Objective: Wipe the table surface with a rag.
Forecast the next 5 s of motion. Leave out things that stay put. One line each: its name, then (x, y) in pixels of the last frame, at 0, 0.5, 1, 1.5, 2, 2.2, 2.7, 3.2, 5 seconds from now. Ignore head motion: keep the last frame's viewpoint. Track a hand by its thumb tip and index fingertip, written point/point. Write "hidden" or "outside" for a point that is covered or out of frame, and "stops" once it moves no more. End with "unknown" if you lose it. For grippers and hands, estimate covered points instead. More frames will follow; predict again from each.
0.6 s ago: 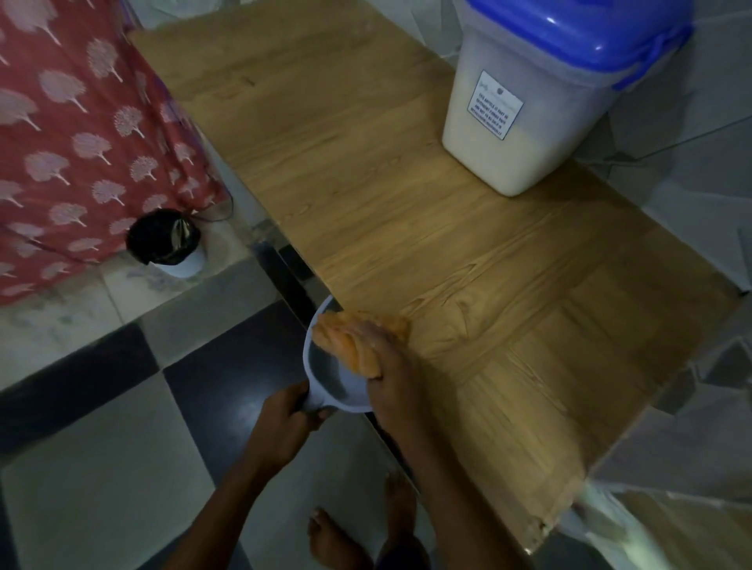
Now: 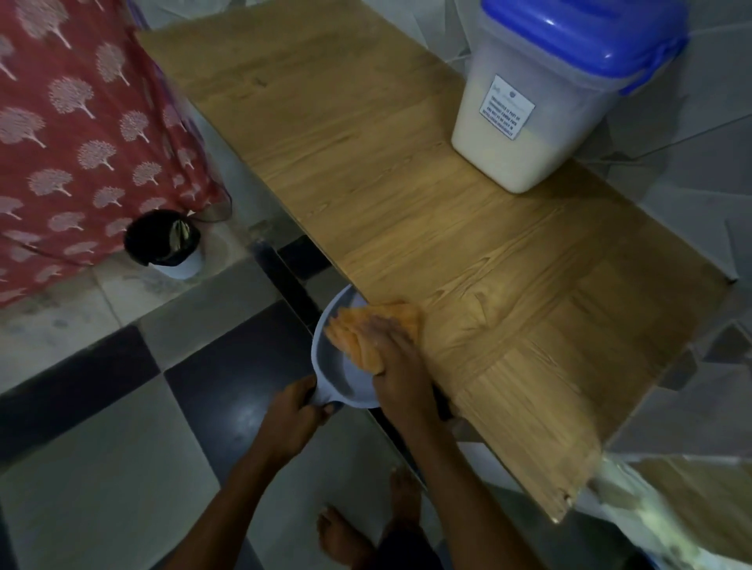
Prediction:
orange cloth rag: (370, 333) (294, 286) (207, 202) (130, 143) (152, 175) (173, 202) (185, 216) (183, 215) (112, 156)
light blue plastic dustpan: (349, 358) (257, 323) (163, 236) (89, 179) (111, 195) (122, 208) (123, 207) (122, 209) (72, 151)
left hand: (330, 406)/(327, 410) (227, 391)/(231, 384) (140, 289)/(149, 285) (70, 212)/(73, 217) (105, 222)/(103, 221) (119, 233)/(119, 228) (118, 234)/(114, 227) (112, 231)/(111, 227) (84, 156)/(94, 165)
right hand: (367, 354)/(362, 328) (306, 297)/(301, 279) (203, 201)/(220, 198) (131, 149)/(136, 136) (155, 176)/(157, 172) (170, 203)/(179, 198) (180, 216)/(195, 210) (180, 214)/(192, 208) (122, 151)/(118, 149)

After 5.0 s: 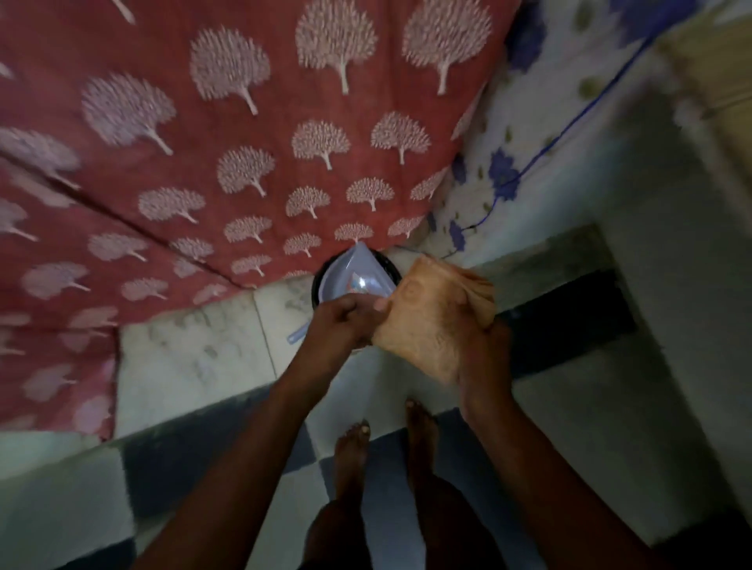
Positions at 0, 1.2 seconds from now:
orange cloth rag: (434, 315) outside

